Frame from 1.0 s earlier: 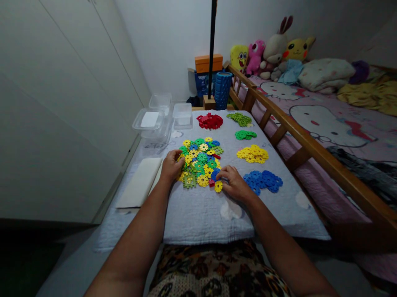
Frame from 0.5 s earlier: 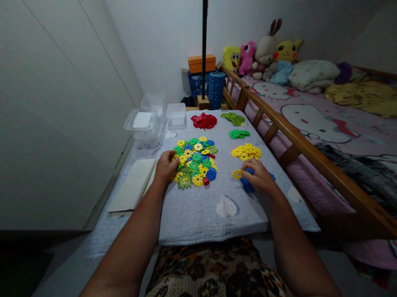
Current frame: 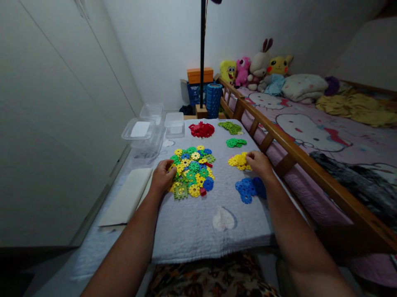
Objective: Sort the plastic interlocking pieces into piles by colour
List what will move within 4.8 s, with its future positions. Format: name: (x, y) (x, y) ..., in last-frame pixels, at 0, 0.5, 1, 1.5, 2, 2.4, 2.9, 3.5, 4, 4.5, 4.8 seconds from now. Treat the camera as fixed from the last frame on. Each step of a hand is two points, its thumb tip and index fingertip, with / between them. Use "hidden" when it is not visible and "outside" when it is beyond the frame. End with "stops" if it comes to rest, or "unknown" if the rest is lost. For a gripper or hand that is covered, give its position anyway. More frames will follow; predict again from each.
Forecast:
short red connector: (203, 192) (203, 192) (203, 192) (204, 192) (215, 164) (213, 141) (208, 134) hidden hidden hidden hidden
right hand: (247, 158)/(245, 160) (242, 163)/(238, 163) (222, 176)/(219, 174) (205, 192)/(203, 192) (216, 165)/(214, 164) (211, 142)/(214, 140) (207, 135)/(211, 131) (211, 167)/(212, 167) (216, 167)/(215, 167) (208, 163)/(210, 165) (202, 162)/(203, 160)

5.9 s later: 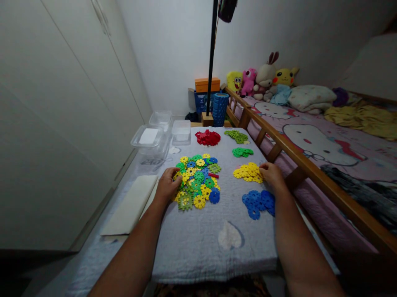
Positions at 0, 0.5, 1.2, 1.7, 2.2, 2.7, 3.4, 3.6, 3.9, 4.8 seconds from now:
yellow flower disc: hidden (200, 163) (200, 163) (241, 167) hidden hidden hidden hidden hidden hidden
small blue flower disc: (213, 161) (213, 161) (213, 161) (213, 161) (213, 161) (214, 159) (240, 166) (253, 189) (262, 200) hidden
right hand: (261, 170)/(258, 170) (220, 171)/(218, 174) (202, 163)/(200, 161) (244, 164)/(242, 164) (237, 161)/(235, 161) (216, 162)/(212, 159) (242, 164)/(239, 167) (255, 183)/(253, 186) (264, 195)/(262, 197) (220, 199)/(217, 189)

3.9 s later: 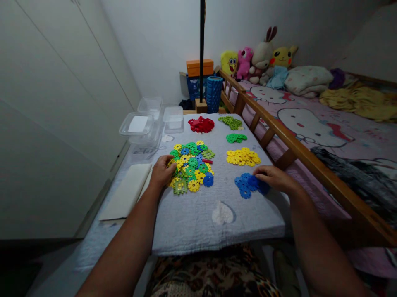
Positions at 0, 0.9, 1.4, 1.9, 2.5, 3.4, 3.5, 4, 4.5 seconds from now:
large blue flower disc: (208, 181) (208, 181) (209, 179) (251, 176) hidden hidden hidden hidden hidden
small blue flower disc: hidden hidden hidden (210, 178) (210, 178) (228, 174) (239, 173) (251, 181) hidden
right hand: (255, 177)/(253, 179) (214, 182)/(210, 174) (212, 179)/(208, 177) (253, 173)/(250, 173) (231, 173)/(228, 172) (231, 171)/(231, 171) (242, 171)/(241, 171) (253, 178)/(251, 177) (206, 181)/(205, 177)

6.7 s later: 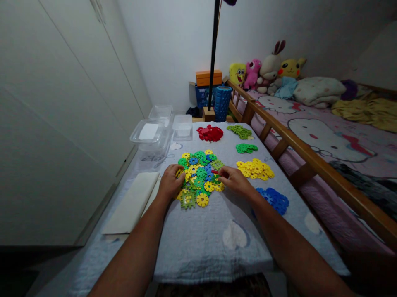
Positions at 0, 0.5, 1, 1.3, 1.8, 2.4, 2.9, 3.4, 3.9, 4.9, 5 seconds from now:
green flower disc: (216, 179) (249, 148) (249, 149) (249, 148) (249, 149) hidden hidden hidden hidden hidden hidden
long red connector: (215, 172) (215, 172) (215, 172) (215, 172) (215, 172) (216, 171) (217, 158) (215, 139) hidden hidden hidden
green flower disc: hidden hidden hidden hidden hidden hidden hidden (213, 158) (213, 158) (223, 154) (233, 148)
right hand: (220, 178)/(220, 178) (251, 148)/(253, 146) (250, 147)/(251, 147) (252, 149)/(251, 147) (254, 154)/(251, 152) (221, 174)/(220, 175) (221, 163)/(220, 162) (212, 137)/(213, 137) (216, 142)/(216, 140) (225, 152)/(224, 151) (234, 148)/(234, 147)

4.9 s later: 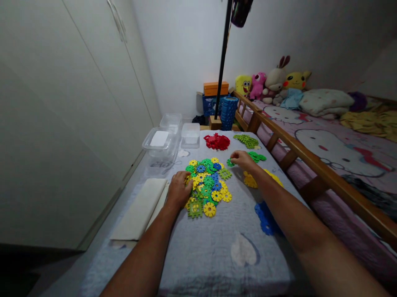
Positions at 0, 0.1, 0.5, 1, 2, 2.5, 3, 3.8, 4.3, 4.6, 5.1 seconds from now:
green flower disc: (230, 163) (240, 157) (258, 157) hidden hidden hidden hidden hidden hidden hidden hidden
olive green gear piece: (225, 174) (225, 174) (225, 174) (225, 174) (245, 146) (245, 141) hidden hidden hidden hidden hidden
small blue flower disc: (217, 167) (217, 167) (217, 167) (217, 167) (217, 167) (217, 167) (217, 167) (217, 165) (225, 166) (246, 164) (258, 160)
right hand: (232, 161)/(231, 160) (241, 157)/(241, 156) (259, 158)/(260, 155) (246, 161)/(245, 159) (241, 150)/(245, 145) (242, 145)/(247, 138) (243, 149)/(241, 148) (220, 169)/(213, 163) (226, 169)/(221, 167) (246, 163)/(245, 161) (258, 160)/(259, 158)

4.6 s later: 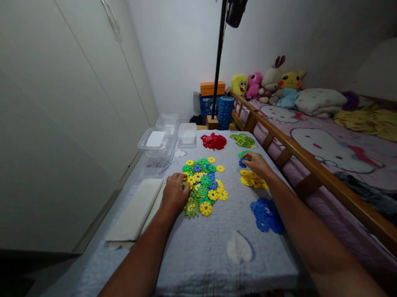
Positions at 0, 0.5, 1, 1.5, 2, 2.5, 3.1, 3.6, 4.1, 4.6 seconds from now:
small blue flower disc: (243, 163) (254, 159) (259, 185) (266, 204) hidden hidden hidden hidden hidden hidden
yellow flower disc: (220, 168) (220, 168) (220, 168) (220, 168) (219, 169) (223, 175) (258, 173) (262, 173) hidden hidden
olive green square piece: (192, 209) (192, 209) (192, 209) (192, 209) (192, 209) (192, 209) (192, 203) (194, 192) (200, 189) (201, 191)
left hand: (188, 182)/(188, 178) (187, 182)/(184, 178) (188, 183)/(186, 178) (188, 183)/(186, 178) (187, 181)/(186, 176) (183, 183)/(184, 177) (188, 215)/(191, 185) (193, 198)/(193, 180) (194, 190)/(199, 179) (201, 184)/(201, 178)
right hand: (242, 162)/(241, 160) (254, 159)/(255, 157) (259, 184)/(258, 182) (265, 203)/(262, 202) (225, 177)/(218, 169) (225, 175)/(221, 175) (262, 173)/(258, 172) (265, 171)/(261, 171) (202, 197)/(200, 182) (207, 190)/(204, 188)

